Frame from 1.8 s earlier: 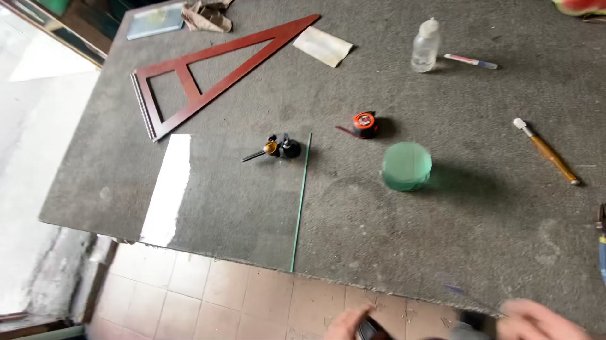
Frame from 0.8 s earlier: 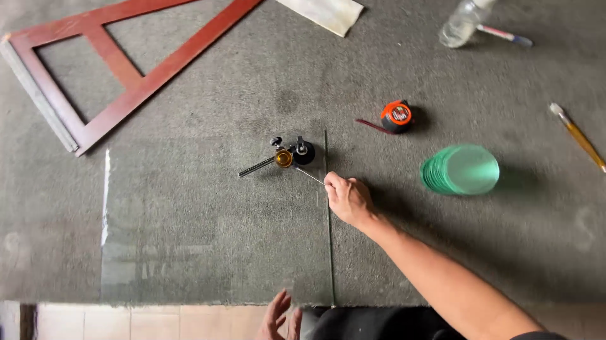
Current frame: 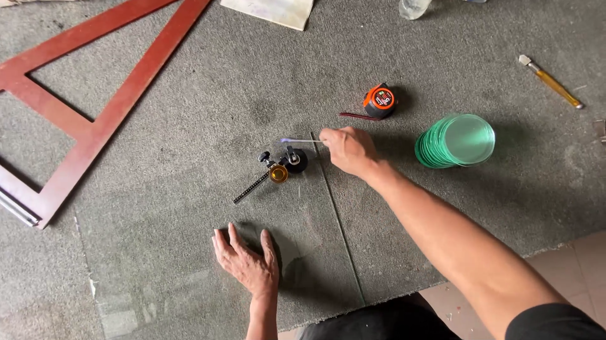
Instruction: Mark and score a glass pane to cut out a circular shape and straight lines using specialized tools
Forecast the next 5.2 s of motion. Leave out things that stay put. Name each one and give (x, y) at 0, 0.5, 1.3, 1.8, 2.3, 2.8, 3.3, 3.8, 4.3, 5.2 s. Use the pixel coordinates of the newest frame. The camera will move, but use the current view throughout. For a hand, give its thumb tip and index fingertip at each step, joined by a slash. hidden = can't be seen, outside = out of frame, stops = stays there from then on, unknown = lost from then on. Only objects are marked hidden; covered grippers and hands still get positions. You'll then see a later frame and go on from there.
black circle glass cutter with amber knob: (279, 168) (279, 168) (301, 175) (322, 156) (329, 157) (329, 157) (301, 179) (283, 201) (284, 175) (317, 144)
thin swab with purple tip: (305, 141) (382, 134) (399, 180) stops
left hand: (265, 233)/(229, 225) (259, 201)/(229, 187) (329, 231)/(329, 212) (227, 211)/(197, 204) (230, 208)/(192, 204) (228, 208)/(190, 203) (228, 211)/(185, 203) (216, 216)/(174, 210) (218, 216)/(172, 212) (221, 214)/(174, 208)
right hand: (330, 138)/(331, 150) (383, 159)/(382, 161) (316, 214)/(315, 215) (355, 134)/(356, 135) (351, 143)/(352, 140) (355, 149)/(358, 146) (287, 216)/(293, 226) (282, 206)/(251, 181) (269, 187)/(243, 155) (314, 130)/(338, 105)

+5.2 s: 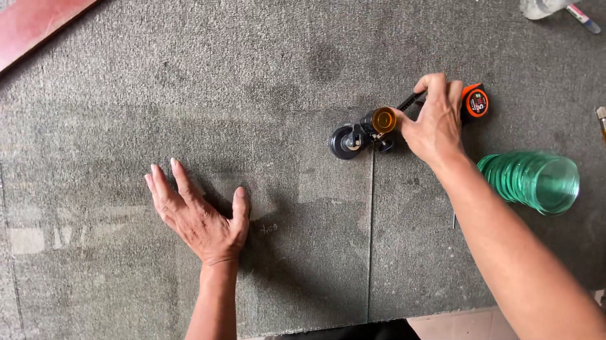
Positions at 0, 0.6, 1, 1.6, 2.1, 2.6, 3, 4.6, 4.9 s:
black circle glass cutter with amber knob: (372, 130) (373, 147) (372, 155) (364, 160) (359, 162) (362, 171) (362, 165) (432, 232) (432, 232)
yellow-handled glass cutter: (602, 125) (602, 125) (602, 125) (602, 125) (602, 125) (602, 125) (602, 125) outside (385, 176)
left hand: (240, 190)/(173, 163) (245, 188)/(175, 160) (245, 188)/(175, 160) (245, 188)/(176, 159) (244, 188)/(178, 160) (247, 185)/(197, 156) (358, 176)/(333, 139) (369, 231)/(329, 202) (207, 220)/(148, 206)
right hand: (380, 113)/(420, 93) (393, 143)/(420, 134) (389, 157)/(415, 148) (381, 163)/(399, 164) (372, 171)/(386, 175) (412, 163)/(415, 153) (340, 139)/(346, 127) (580, 213)/outside (388, 192)/(389, 181)

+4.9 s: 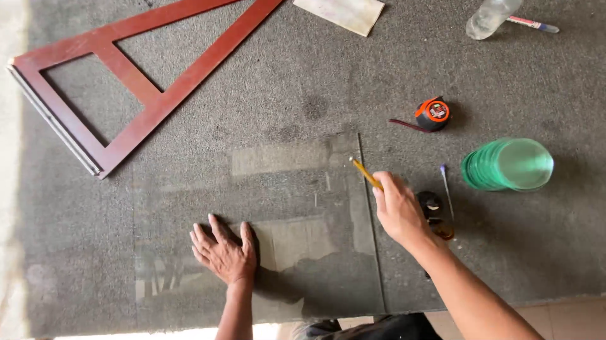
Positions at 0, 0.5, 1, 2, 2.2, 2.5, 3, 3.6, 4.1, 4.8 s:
black circle glass cutter with amber knob: (436, 222) (436, 222) (436, 222) (412, 218) (375, 222) (358, 218) (362, 205) (365, 203) (364, 203) (364, 197)
yellow-handled glass cutter: (371, 178) (356, 171) (394, 143) (397, 149) stops
left hand: (247, 225)/(211, 217) (243, 224)/(208, 217) (243, 222)/(207, 215) (349, 236)/(332, 200) (361, 241)/(350, 194) (343, 224)/(338, 189) (353, 218)/(338, 187) (354, 214)/(339, 189) (328, 215)/(330, 199) (344, 212)/(340, 188)
right hand: (378, 192)/(378, 183) (367, 180)/(364, 174) (405, 157)/(399, 145) (414, 250)/(407, 256) (394, 246)/(391, 247) (385, 226)/(384, 225) (410, 192)/(410, 193) (418, 198)/(415, 198) (418, 207)/(416, 208) (410, 179)/(410, 178)

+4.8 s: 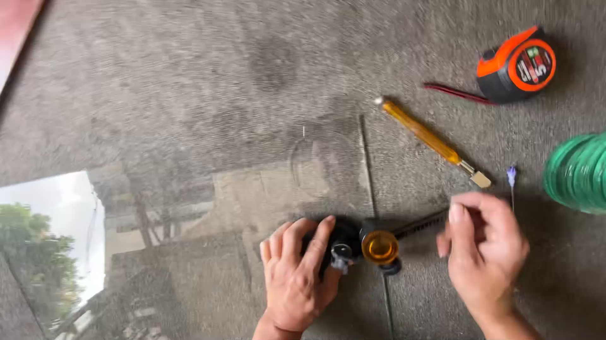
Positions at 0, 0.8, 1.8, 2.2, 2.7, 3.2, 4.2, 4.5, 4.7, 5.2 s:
black circle glass cutter with amber knob: (372, 246) (360, 234) (369, 244) (369, 242) (354, 246) (367, 241) (370, 250) stops
thin swab with purple tip: (512, 192) (512, 192) (512, 192) (512, 192) (512, 192) (512, 192) (512, 192) (515, 198) (499, 199) (405, 280)
left hand: (338, 259)/(330, 219) (342, 268)/(322, 225) (353, 279)/(332, 222) (351, 266)/(337, 222) (339, 259)/(337, 221) (350, 256)/(343, 227) unknown
right hand: (455, 205)/(453, 202) (405, 148)/(401, 141) (457, 228)/(453, 229) (454, 228)/(451, 229) (320, 289)/(331, 263) (337, 217)/(350, 231) (468, 276)/(474, 265) (520, 228)/(533, 231) (508, 241)/(512, 243) (442, 313)/(430, 305)

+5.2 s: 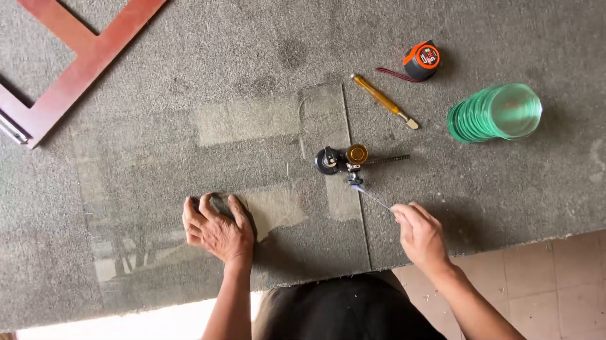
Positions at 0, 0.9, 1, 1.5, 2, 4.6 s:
black circle glass cutter with amber knob: (350, 162) (350, 162) (350, 162) (350, 162) (350, 162) (364, 162)
thin swab with purple tip: (375, 199) (325, 186) (326, 180) (332, 154) (374, 145) hidden
left hand: (234, 196)/(210, 195) (234, 194)/(212, 193) (233, 195)/(211, 193) (235, 196)/(213, 194) (235, 197)/(213, 195) (213, 184)/(192, 176)
right hand: (399, 212)/(391, 207) (340, 202)/(337, 201) (336, 197)/(333, 199) (349, 169)/(346, 174) (401, 143)/(399, 152) (387, 161)/(389, 162)

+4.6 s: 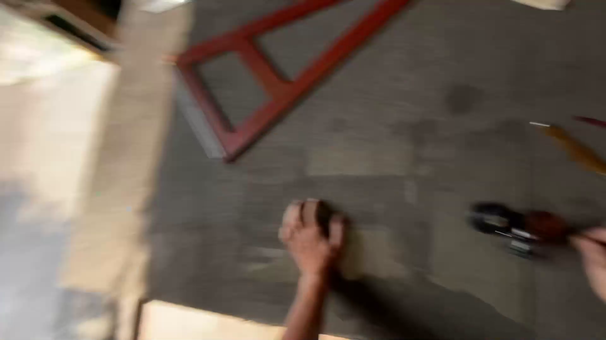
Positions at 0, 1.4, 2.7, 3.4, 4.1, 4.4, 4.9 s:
black circle glass cutter with amber knob: (526, 227) (463, 247) (543, 221) (514, 228) (519, 229) (509, 243) (334, 194)
yellow-handled glass cutter: (573, 146) (573, 146) (573, 146) (573, 146) (573, 146) (573, 146) (595, 143)
left hand: (337, 217)/(319, 204) (332, 207)/(304, 190) (335, 204)/(307, 187) (414, 229)/(392, 183) (497, 239)/(498, 196) (501, 264)/(493, 241) (346, 212)/(331, 205)
right hand: (571, 235)/(573, 237) (469, 258)/(433, 208) (569, 230)/outside (484, 214)/(489, 191) (583, 204)/(598, 203) outside (604, 171)/outside

